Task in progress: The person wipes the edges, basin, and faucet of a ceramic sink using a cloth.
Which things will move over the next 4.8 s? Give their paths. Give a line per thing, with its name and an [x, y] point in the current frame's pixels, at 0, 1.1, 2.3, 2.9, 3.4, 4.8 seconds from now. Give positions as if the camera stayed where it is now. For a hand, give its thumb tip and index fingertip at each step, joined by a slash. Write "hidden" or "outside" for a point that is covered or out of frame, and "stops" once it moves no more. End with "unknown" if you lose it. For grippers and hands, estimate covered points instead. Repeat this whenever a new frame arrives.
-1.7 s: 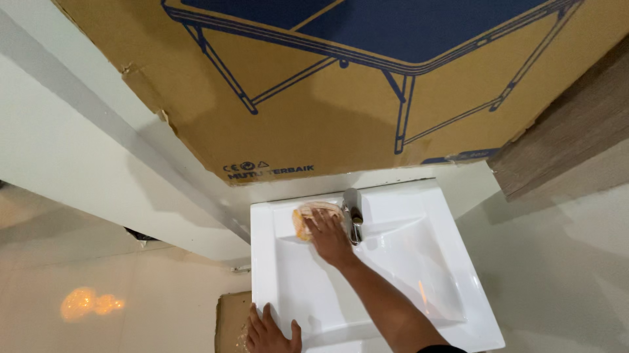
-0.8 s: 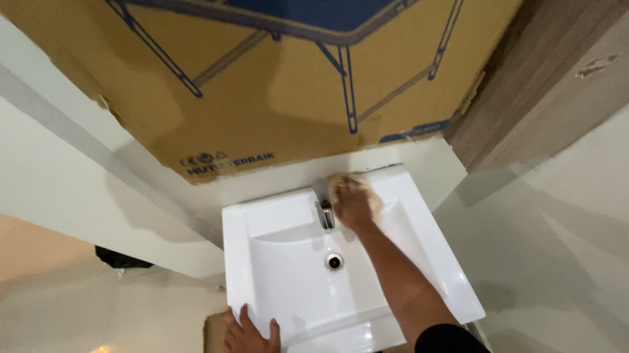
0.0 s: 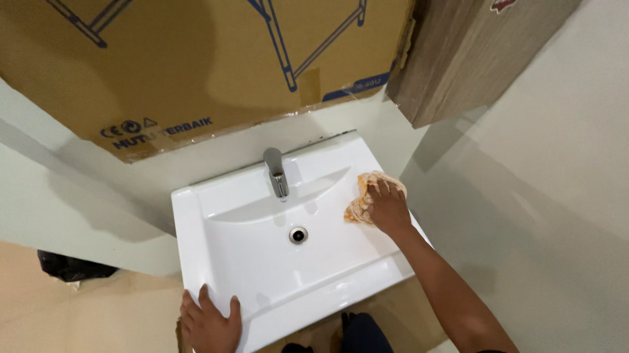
orange and white cloth: [374, 197] [268, 304] [399, 236] [267, 305] [245, 316] [273, 299]
left hand: [235, 299]/[200, 285] [220, 296]/[201, 288] [223, 293]/[214, 287] [202, 300]/[205, 287] [215, 301]/[209, 288] [235, 306]/[229, 310]
right hand: [372, 205]/[371, 185] [274, 331]/[273, 305] [391, 255]/[396, 237] [267, 334]/[265, 308] [243, 352]/[238, 330] [271, 326]/[268, 303]

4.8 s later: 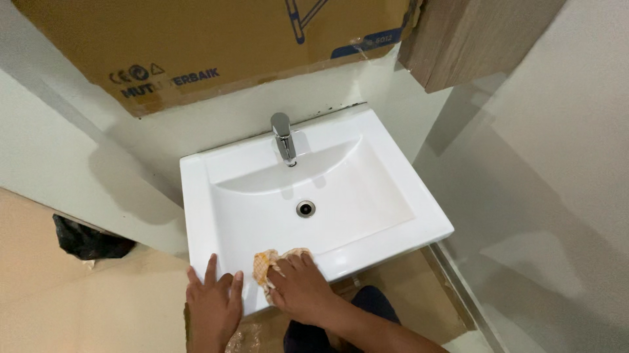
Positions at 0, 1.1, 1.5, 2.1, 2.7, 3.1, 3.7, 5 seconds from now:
orange and white cloth: [276, 268] [377, 227] [331, 245] [281, 266] [347, 236] [377, 223] [341, 242] [218, 257]
left hand: [237, 274]/[231, 280] [273, 279]/[265, 276] [271, 278]/[264, 277] [263, 283]/[261, 280] [268, 285]/[262, 275] [271, 282]/[264, 272] [343, 258]/[325, 233] [241, 275]/[223, 252]
right hand: [274, 294]/[271, 272] [371, 242]/[373, 227] [328, 266]/[326, 248] [275, 293]/[273, 272] [348, 256]/[345, 239] [372, 239]/[372, 225] [362, 244]/[350, 226] [369, 207]/[364, 198]

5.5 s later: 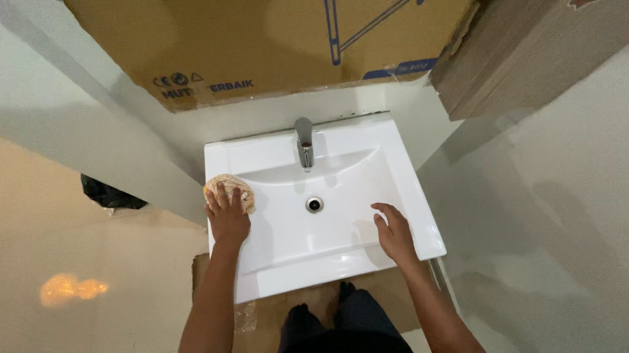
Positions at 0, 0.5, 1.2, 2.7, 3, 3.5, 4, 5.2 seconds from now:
orange and white cloth: [229, 193] [225, 171] [222, 155] [315, 255] [324, 252] [249, 262] [316, 253] [419, 223]
left hand: [243, 212]/[235, 188] [240, 187]/[229, 162] [237, 168]/[226, 149] [329, 273]/[317, 248] [330, 273]/[327, 248] [260, 279]/[248, 257] [326, 266]/[309, 243] [290, 262]/[272, 242]
right hand: [377, 215]/[373, 206] [366, 208]/[363, 201] [361, 209]/[357, 202] [354, 232]/[350, 224] [354, 231]/[350, 225] [348, 238]/[344, 231] [348, 248]/[340, 234] [408, 243]/[412, 222]

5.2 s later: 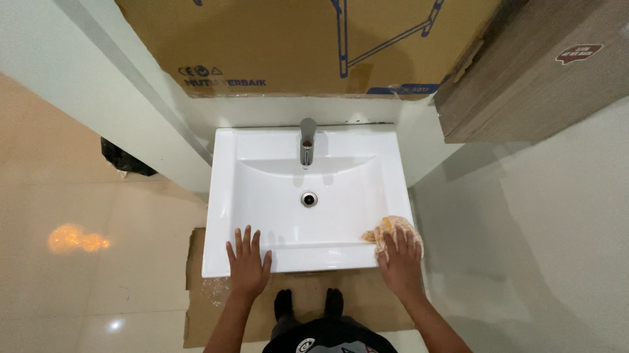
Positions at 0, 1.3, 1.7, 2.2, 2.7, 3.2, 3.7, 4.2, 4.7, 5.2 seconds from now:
orange and white cloth: [394, 236] [335, 152] [348, 150] [380, 146] [358, 144] [332, 142] [376, 145] [381, 163] [385, 195] [389, 228]
right hand: [381, 253]/[388, 234] [326, 167]/[322, 147] [343, 166]/[337, 146] [372, 152]/[377, 136] [346, 142]/[360, 127] [321, 148]/[322, 135] [367, 148]/[375, 132] [377, 167]/[392, 152] [379, 199]/[398, 183] [382, 240]/[393, 220]

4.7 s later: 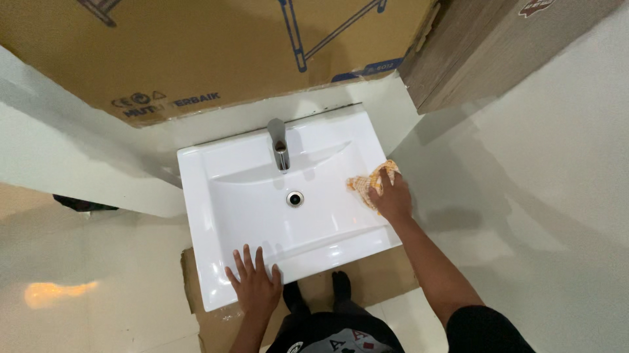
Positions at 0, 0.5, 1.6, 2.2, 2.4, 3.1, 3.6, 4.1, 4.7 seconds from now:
orange and white cloth: [374, 184] [387, 218] [252, 270] [234, 273] [224, 251] [201, 186] [200, 177] [211, 169] [246, 159]
left hand: [274, 266]/[257, 249] [272, 266]/[255, 249] [263, 282]/[252, 262] [244, 270]/[217, 258] [235, 243]/[204, 232] [216, 182]/[198, 165] [210, 173]/[196, 154] [216, 159]/[196, 146] [258, 157]/[245, 140]
right hand: [370, 190]/[384, 169] [382, 231]/[389, 209] [258, 280]/[249, 257] [323, 252]/[314, 227] [327, 247]/[317, 226] [324, 237]/[312, 222] stops

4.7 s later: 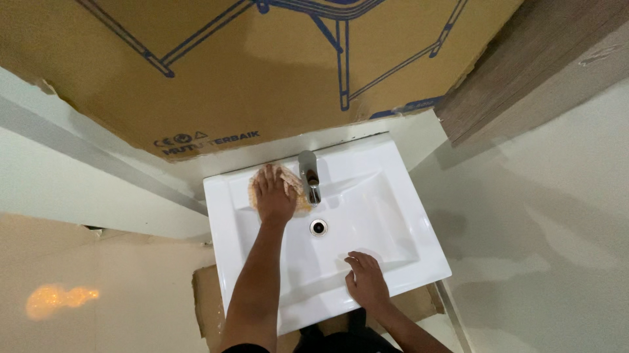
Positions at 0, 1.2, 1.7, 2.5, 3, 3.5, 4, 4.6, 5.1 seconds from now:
orange and white cloth: [278, 188] [290, 182] [288, 182] [232, 197] [237, 199] [229, 191] [270, 187] [258, 191] [232, 193]
left hand: [291, 187]/[278, 168] [295, 181]/[296, 157] [293, 183]/[293, 159] [236, 194]/[211, 181] [242, 197]/[227, 179] [233, 186]/[201, 182] [272, 187]/[253, 170] [259, 192]/[242, 175] [233, 191]/[205, 182]

